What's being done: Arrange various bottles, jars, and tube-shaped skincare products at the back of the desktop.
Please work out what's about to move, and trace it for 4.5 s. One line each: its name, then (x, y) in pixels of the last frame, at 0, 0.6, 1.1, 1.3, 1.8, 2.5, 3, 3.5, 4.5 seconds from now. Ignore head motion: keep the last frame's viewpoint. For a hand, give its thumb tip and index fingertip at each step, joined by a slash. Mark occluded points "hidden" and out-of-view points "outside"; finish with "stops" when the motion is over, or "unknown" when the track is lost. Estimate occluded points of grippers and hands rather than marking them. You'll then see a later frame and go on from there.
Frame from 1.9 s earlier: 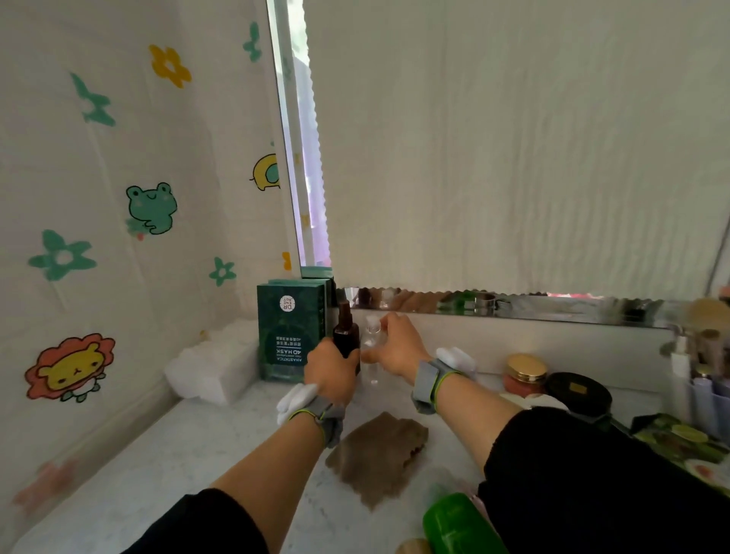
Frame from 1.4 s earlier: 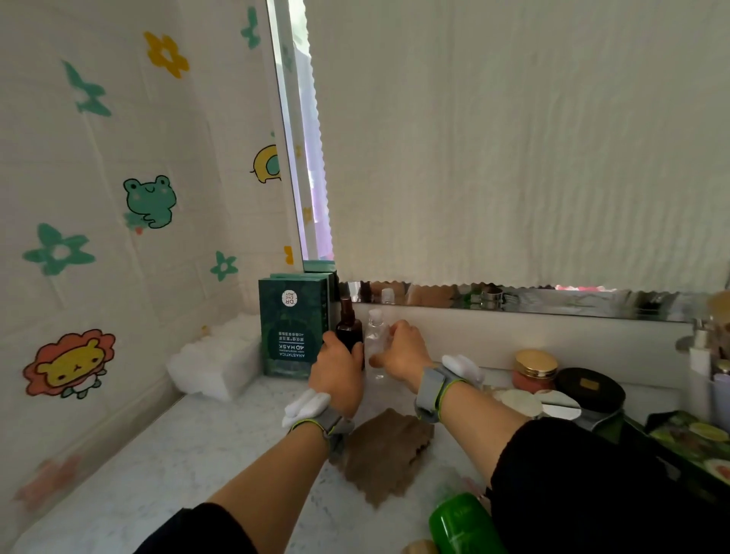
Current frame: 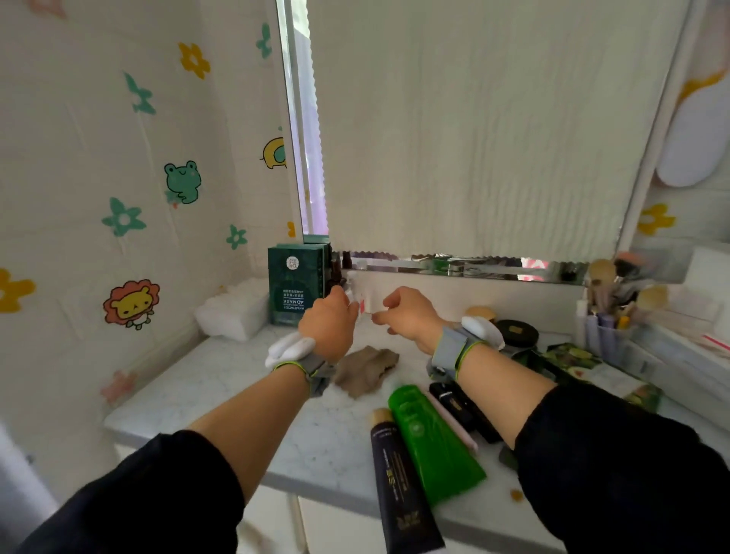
dark tube with gold cap: (400, 485) (400, 485) (389, 450) (380, 451) (365, 442) (330, 399) (323, 374) (341, 372) (352, 280)
bright green tube: (435, 445) (435, 445) (426, 429) (421, 432) (398, 426) (380, 437) (393, 358) (388, 360) (392, 268)
left hand: (357, 301)/(345, 308) (377, 405)/(390, 403) (368, 461)/(405, 433) (360, 459)/(396, 430) (330, 439)/(365, 422) (307, 437)/(322, 415) (336, 430)/(326, 397) (358, 437)/(343, 403) (367, 312)/(349, 295)
right hand: (370, 317)/(384, 305) (402, 391)/(419, 368) (406, 429)/(436, 392) (395, 435)/(430, 393) (417, 421)/(397, 394) (398, 424)/(367, 405) (379, 389)/(385, 364) (369, 417)/(382, 388) (376, 296)/(386, 296)

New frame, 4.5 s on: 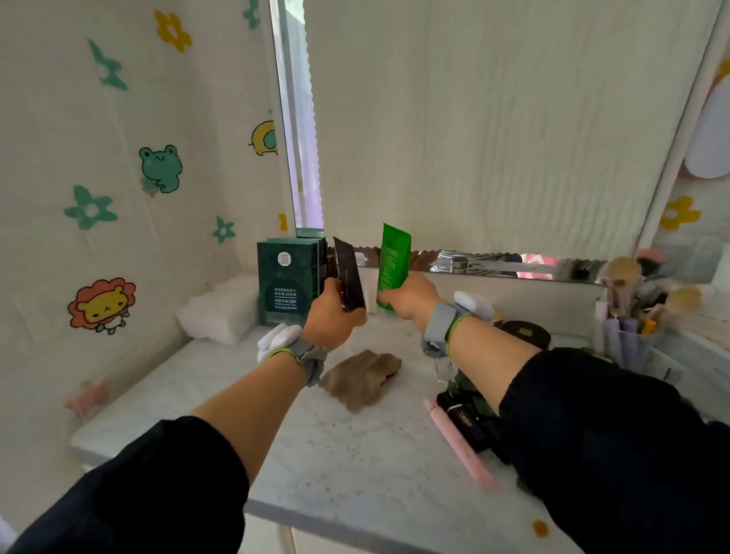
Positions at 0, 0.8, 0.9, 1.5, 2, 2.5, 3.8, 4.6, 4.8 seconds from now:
dark tube with gold cap: (349, 278) (368, 281) stops
bright green tube: (394, 265) (388, 279) (387, 279) (383, 280) stops
small clear glass bottle: (443, 371) (443, 371) (443, 371) (443, 371) (443, 371) (443, 371) (433, 339) (291, 324) (264, 321)
small silver-capped bottle: (465, 349) (465, 349) (465, 349) (465, 349) (465, 349) hidden (452, 343) (327, 336) (302, 334)
left hand: (366, 314)/(347, 295) (359, 312)/(353, 303) (359, 314)/(356, 305) (361, 320)/(357, 303) (366, 326)/(364, 321) (423, 334)/(419, 331) (433, 341)/(426, 322) (302, 327)/(295, 311) (273, 322)/(270, 311)
right hand: (377, 296)/(386, 296) (383, 307)/(400, 306) (381, 306)/(398, 306) (378, 307)/(393, 306) (387, 302)/(401, 305) (459, 307)/(450, 319) (439, 337)/(454, 327) (311, 325)/(332, 321) (287, 323)/(306, 320)

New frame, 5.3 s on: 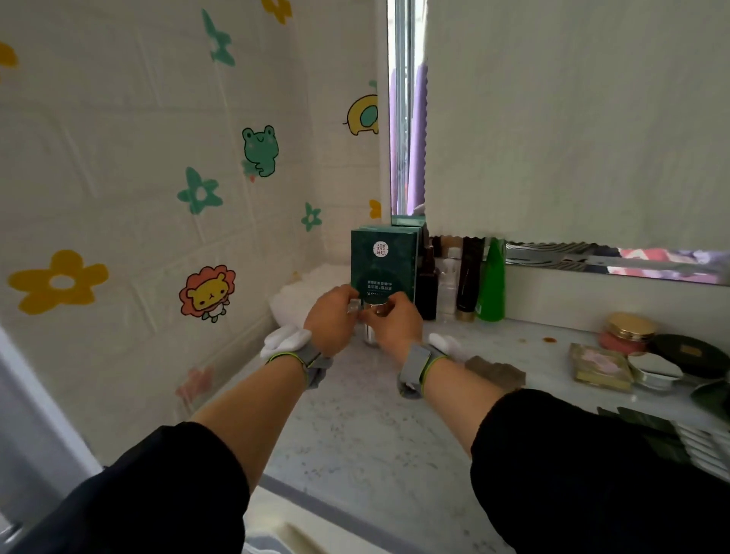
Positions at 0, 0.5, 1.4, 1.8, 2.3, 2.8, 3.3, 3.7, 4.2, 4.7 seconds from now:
small clear glass bottle: (355, 310) (349, 320) hidden hidden (341, 325) stops
small silver-capped bottle: (373, 322) (369, 321) (357, 317) stops
slim pink tube: (610, 480) (610, 480) (610, 480) (610, 480) (610, 480) (610, 480) (610, 480) (613, 498) (622, 426) (599, 443)
black lipstick: (696, 498) (696, 498) (696, 498) (696, 498) (696, 498) (696, 498) (696, 498) (696, 498) (717, 512) (679, 486)
left hand: (357, 305)/(358, 297) (339, 318)/(342, 304) (338, 321)/(345, 296) (390, 318)/(383, 301) (488, 352)/(485, 340) (578, 395)/(575, 384) (609, 488)/(629, 472) (620, 512)/(633, 493) (634, 470)/(630, 449) (634, 490)/(625, 459)
right hand: (356, 311)/(376, 307) (363, 324)/(377, 307) (371, 315)/(391, 298) (433, 316)/(441, 303) (561, 358)/(550, 338) (675, 394)/(655, 374) (728, 450)/(718, 439) (725, 470)/(703, 452) (715, 511)/outside (687, 511)/(722, 485)

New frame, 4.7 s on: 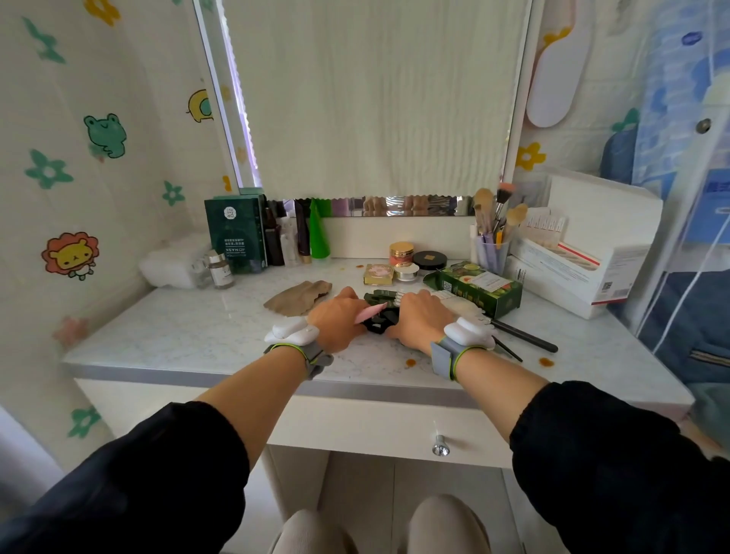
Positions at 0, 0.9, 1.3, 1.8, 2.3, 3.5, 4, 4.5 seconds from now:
slim pink tube: (367, 313) (338, 295) (340, 299) (317, 283) (255, 261) (219, 262) (217, 261) (232, 255)
black lipstick: (374, 324) (359, 306) (361, 311) (337, 296) (274, 274) (239, 270) stops
black lipstick: (390, 319) (381, 313) (381, 314) (351, 296) (287, 275) (248, 269) stops
left hand: (366, 324)/(368, 312) (361, 308)/(350, 308) (364, 315)/(354, 311) (334, 301)/(335, 292) (268, 273)/(269, 268) (224, 271)/(227, 264) (226, 265)/(224, 262) (222, 253)/(238, 265)
right hand: (385, 325)/(406, 312) (372, 299)/(380, 294) (375, 323)/(383, 312) (345, 305)/(352, 296) (273, 278)/(281, 272) (235, 270)/(239, 263) (238, 273)/(247, 262) (229, 234)/(236, 259)

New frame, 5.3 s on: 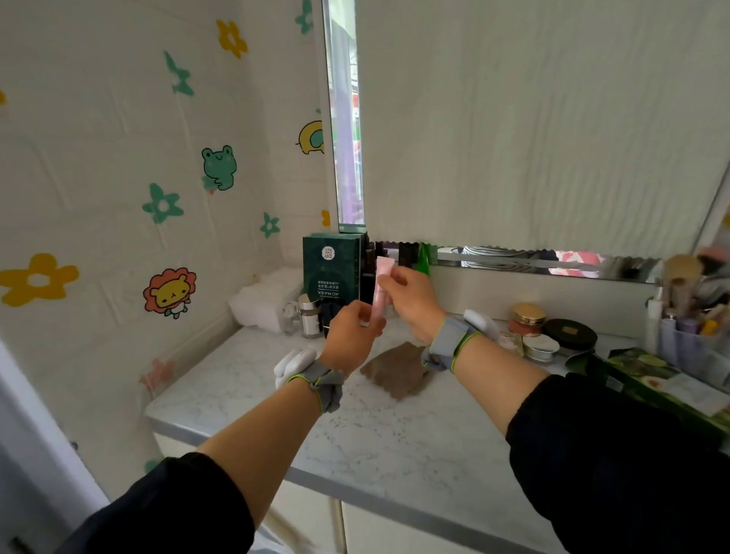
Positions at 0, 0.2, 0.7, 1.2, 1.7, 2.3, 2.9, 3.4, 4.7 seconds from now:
slim pink tube: (381, 288) (386, 284) (385, 283) (365, 290) (366, 289) (366, 295) stops
brown wiping cloth: (398, 370) (398, 370) (398, 370) (398, 370) (398, 370) (398, 370) (408, 368) (441, 430) (430, 363)
left hand: (382, 315)/(379, 316) (391, 314)/(385, 315) (379, 310)/(375, 311) (369, 321)/(363, 319) (373, 325)/(365, 324) (390, 341)/(389, 336) (448, 386)/(436, 354) (492, 466)/(474, 410) (469, 376)/(452, 345)
right hand: (381, 279)/(378, 290) (385, 274)/(381, 282) (374, 300)/(376, 301) (361, 305)/(361, 305) (358, 306)/(368, 303) (404, 323)/(408, 332) (457, 356)/(447, 355) (491, 371)/(477, 368) (503, 385)/(485, 380)

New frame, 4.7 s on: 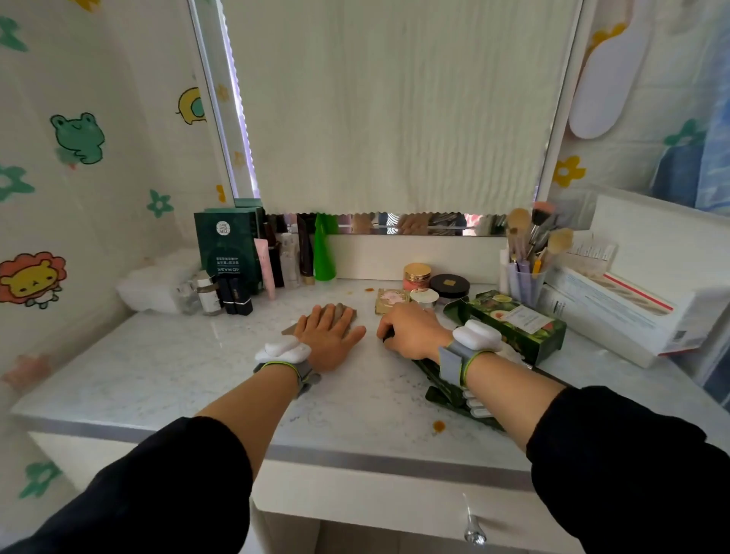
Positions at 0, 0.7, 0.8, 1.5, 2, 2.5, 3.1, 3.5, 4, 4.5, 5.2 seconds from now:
brown wiping cloth: (323, 322) (325, 316) (325, 311) (350, 298) (353, 290) (358, 289) (355, 292) (370, 298) (357, 316) (308, 311) (365, 295)
square gold and pink compact: (391, 300) (391, 300) (391, 300) (391, 303) (394, 306) (397, 310) (403, 285) (412, 269) (405, 278) (395, 283) (400, 279)
left hand: (360, 330)/(349, 306) (364, 326)/(351, 300) (362, 320)/(349, 293) (373, 301)/(375, 280) (379, 291)/(377, 274) (383, 293)/(384, 274) (383, 296)/(379, 278) (398, 307)/(403, 288) (381, 327)/(387, 306) (336, 316)/(331, 295) (392, 304)/(396, 290)
right hand: (388, 333)/(375, 332) (383, 308)/(392, 290) (379, 309)/(390, 285) (391, 312)/(402, 301) (400, 315)/(406, 305) (410, 311)/(406, 302) (410, 305)/(411, 277) (409, 287)/(426, 262) (406, 298)/(419, 269) (399, 307)/(409, 272) (401, 298)/(413, 268)

